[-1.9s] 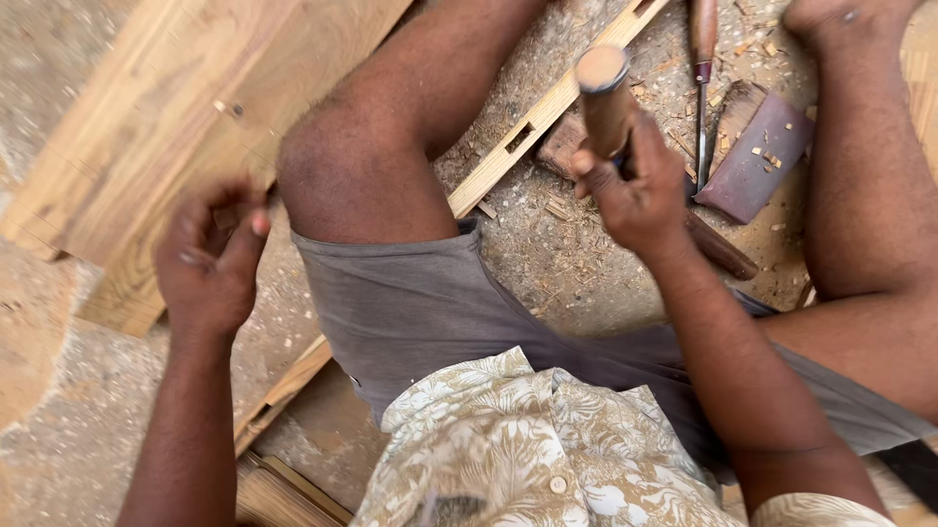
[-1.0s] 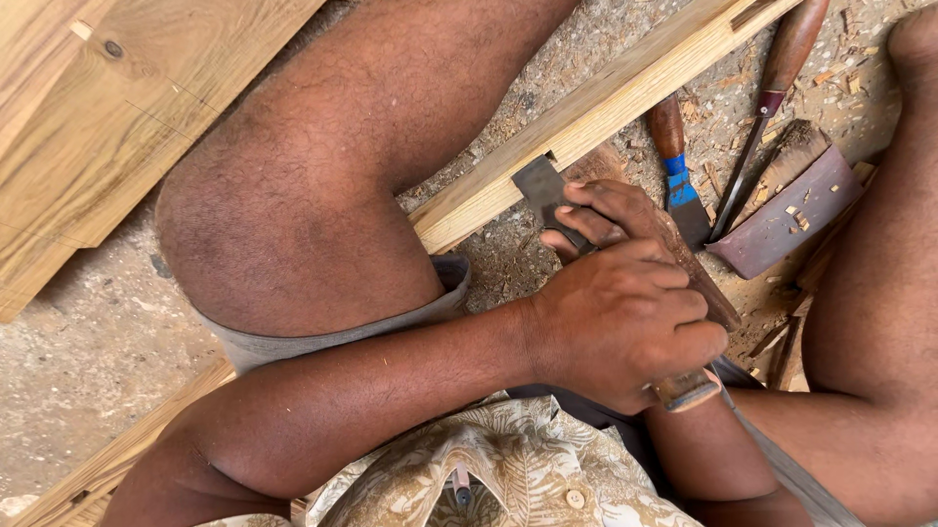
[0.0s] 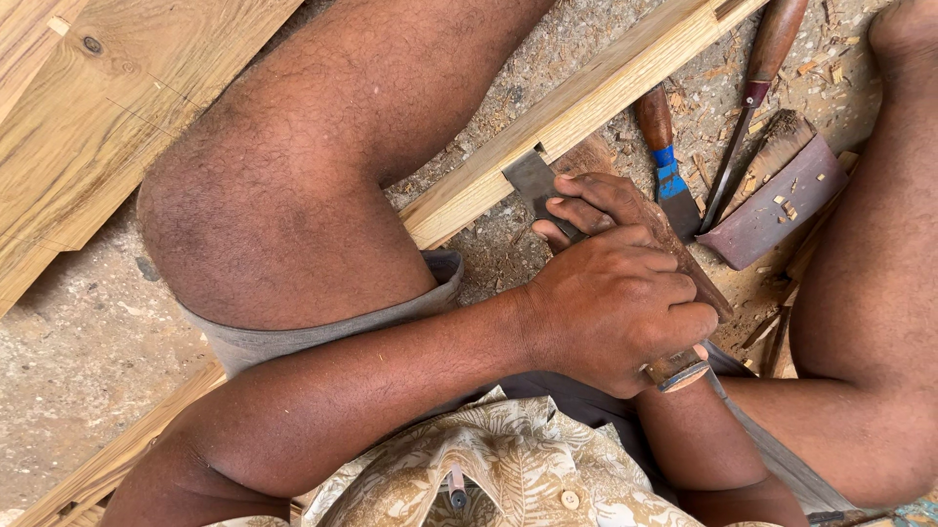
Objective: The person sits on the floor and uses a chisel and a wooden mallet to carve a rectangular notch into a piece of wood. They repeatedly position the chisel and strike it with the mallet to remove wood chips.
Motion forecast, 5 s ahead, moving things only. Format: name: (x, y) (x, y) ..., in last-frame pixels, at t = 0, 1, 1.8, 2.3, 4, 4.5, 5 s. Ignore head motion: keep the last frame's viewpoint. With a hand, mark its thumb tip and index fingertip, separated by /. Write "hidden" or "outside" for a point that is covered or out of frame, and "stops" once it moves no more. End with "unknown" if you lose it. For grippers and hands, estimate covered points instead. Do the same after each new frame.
left hand: (680, 364)/(680, 328) (685, 377)/(686, 347) (660, 367)/(676, 337) (664, 361)/(677, 330) (616, 244)/(621, 203) (579, 191)/(575, 159) (577, 142)/(569, 121)
right hand: (556, 236)/(566, 184) (552, 235)/(564, 207) (542, 232)/(551, 203) (540, 230)/(545, 203) unknown

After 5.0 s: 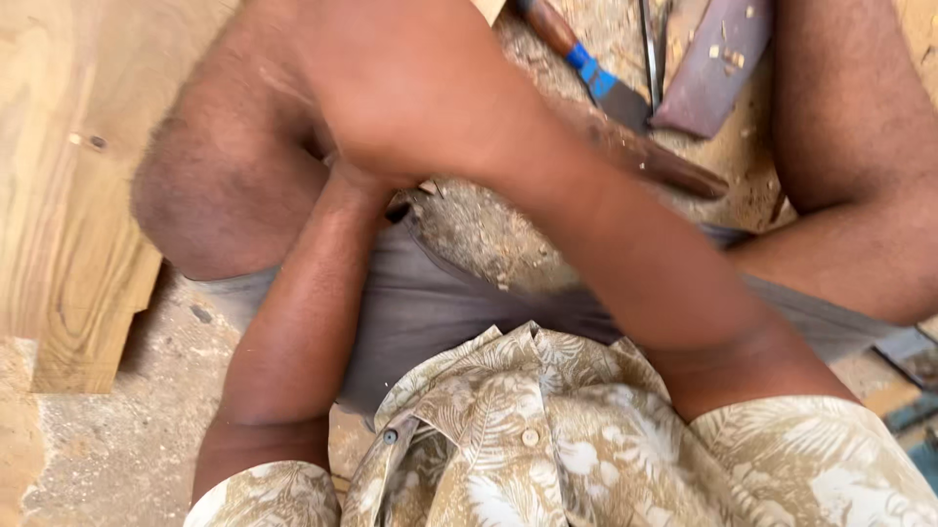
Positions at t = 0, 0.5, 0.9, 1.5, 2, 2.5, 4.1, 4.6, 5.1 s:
wide chisel with metal-ringed wooden handle: hidden hidden hidden hidden (214, 39) (509, 185) hidden hidden hidden
left hand: (428, 92)/(418, 80) (402, 85)/(396, 82) (396, 89)/(393, 91) (388, 41)/(391, 54) (145, 1)/(196, 17) (577, 218)/(567, 210) unknown
right hand: (343, 122)/(353, 102) (318, 112)/(330, 93) (318, 127)/(342, 118) (334, 113)/(345, 92) (614, 10)/(583, 2) (598, 70)/(584, 65) unknown

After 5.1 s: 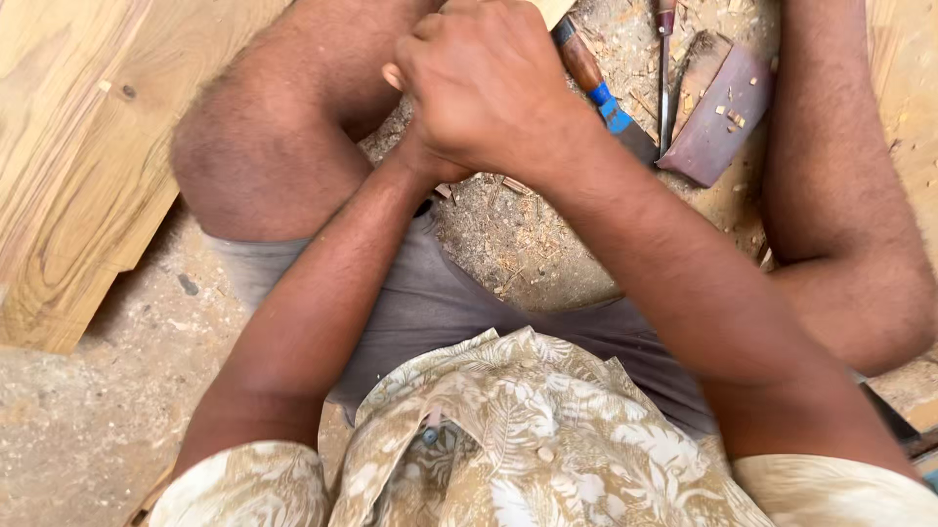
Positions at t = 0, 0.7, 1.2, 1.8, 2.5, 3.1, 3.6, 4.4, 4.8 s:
wide chisel with metal-ringed wooden handle: hidden hidden hidden hidden (427, 88) (471, 107) (457, 91) (418, 61) (388, 38)
club-shaped wooden mallet: hidden hidden hidden hidden (595, 193) (716, 119) (588, 139) (539, 162) (628, 182)
left hand: (515, 126)/(518, 75) (530, 135)/(524, 89) (535, 118)/(535, 62) (543, 115)/(536, 75) (480, 90)/(440, 77) (520, 128)/(484, 108) (502, 118)/(492, 78) (504, 144)/(495, 106) (440, 74)/outside
right hand: (389, 77)/(422, 69) (416, 90)/(416, 78) (436, 107)/(442, 100) unknown

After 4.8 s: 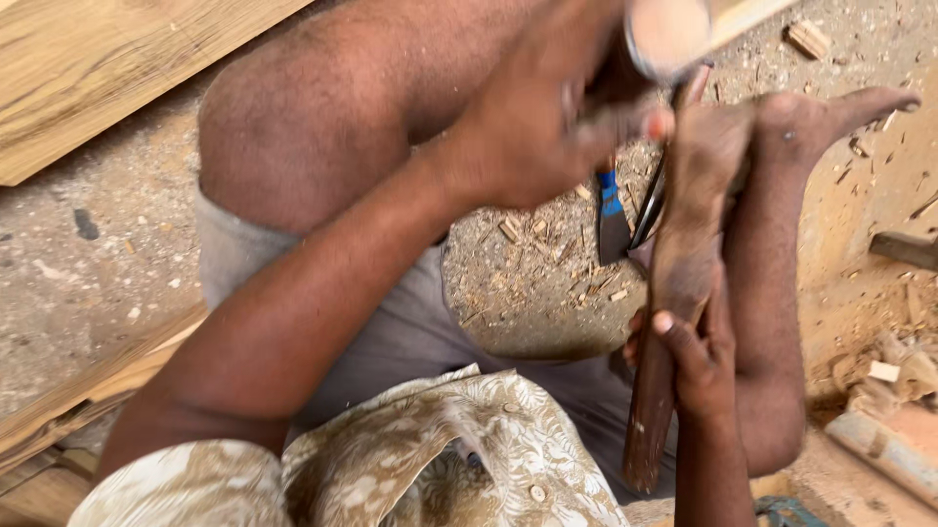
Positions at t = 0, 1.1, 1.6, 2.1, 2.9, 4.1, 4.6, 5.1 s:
wide chisel with metal-ringed wooden handle: (630, 70) (600, 115) (604, 122) (601, 128) (584, 151) (580, 154) (537, 170) (575, 171)
club-shaped wooden mallet: (683, 271) (566, 314) stops
left hand: (668, 131)/(655, 34) (679, 136)/(642, 122) (680, 143)/(641, 125) (670, 144)/(648, 129) (670, 180)/(667, 126) (646, 175)/(628, 147) (627, 186)/(614, 152) (649, 188)/(622, 179)
right hand: (658, 318)/(686, 257) (604, 290)/(617, 242) (608, 289)/(620, 245) (677, 121)/(683, 82) (570, 84)/(553, 55) (508, 106)/(501, 81) (524, 125)/(521, 94) (681, 217)/(684, 182)

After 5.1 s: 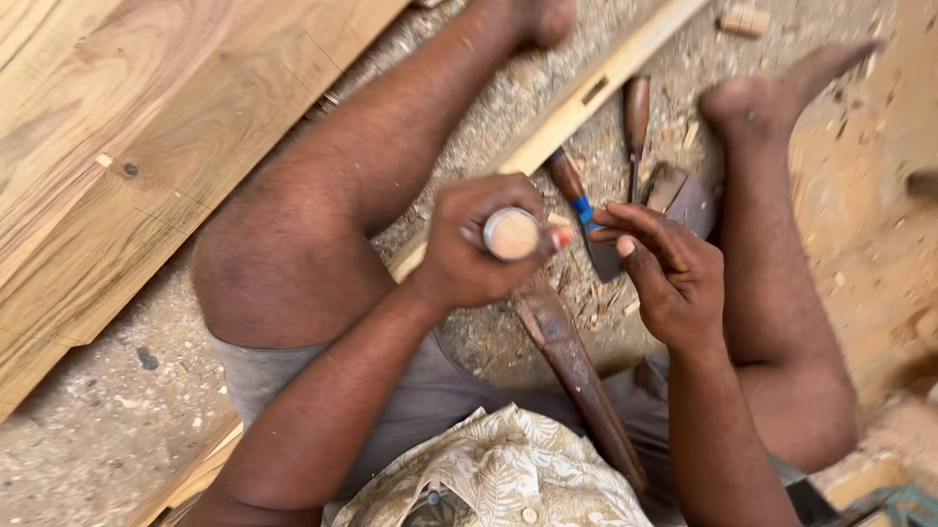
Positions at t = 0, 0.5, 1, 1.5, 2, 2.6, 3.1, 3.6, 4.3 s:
wide chisel with metal-ringed wooden handle: (501, 231) (606, 240) (555, 262) stops
long narrow chisel with maroon collar: (635, 155) (635, 155) (635, 155) (677, 161) (562, 247) (544, 251) (463, 312) (594, 213) (632, 147)
left hand: (559, 236)/(533, 234) (583, 257)/(571, 176) (471, 203)/(466, 188) (471, 204)/(467, 197) (471, 206)/(465, 195) (623, 307)/(611, 248) (502, 370)/(495, 363) (643, 216)/(669, 173) (731, 142)/(715, 110)
right hand: (618, 243)/(612, 209) (578, 257)/(577, 250) (598, 236)/(604, 230) (667, 157)/(682, 136) (547, 233)/(578, 220) (508, 227)/(528, 206) (476, 269)/(493, 242) (531, 218)/(553, 189) (572, 173)/(604, 137)

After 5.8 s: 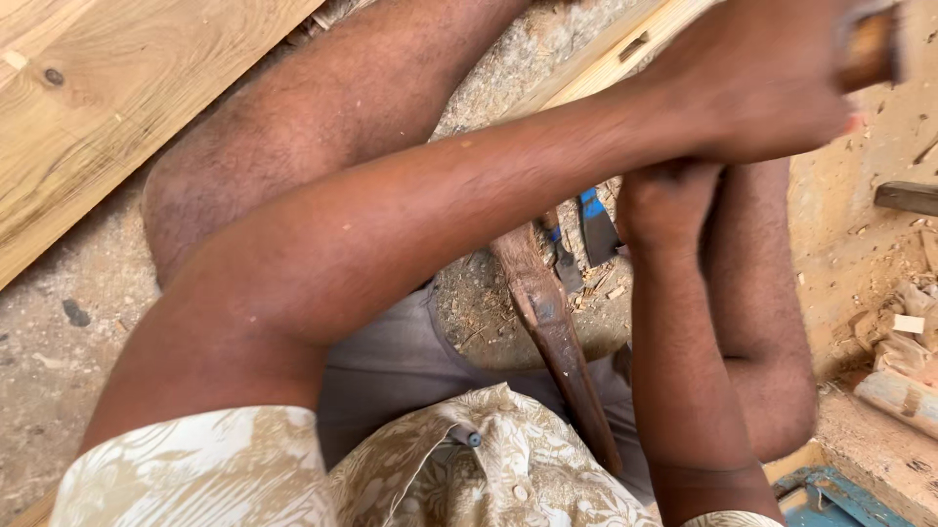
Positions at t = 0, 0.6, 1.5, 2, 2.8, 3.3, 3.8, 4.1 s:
long narrow chisel with maroon collar: (762, 88) (647, 159) hidden hidden (642, 155) (682, 123) (663, 97) (649, 115)
long wooden rail with rectangular notches: (557, 91) (557, 91) (557, 91) (523, 96) (498, 101) (402, 166) (530, 94) (530, 94)
left hand: (836, 108)/(839, 47) (706, 187)/(725, 142) unknown
right hand: (631, 134)/(673, 99) (546, 166)/(563, 144) (465, 243)/(460, 215) (471, 250)/(485, 211) (632, 187)/(645, 167) (649, 158)/(663, 142) (590, 169)/(595, 161) (604, 202)/(611, 180)

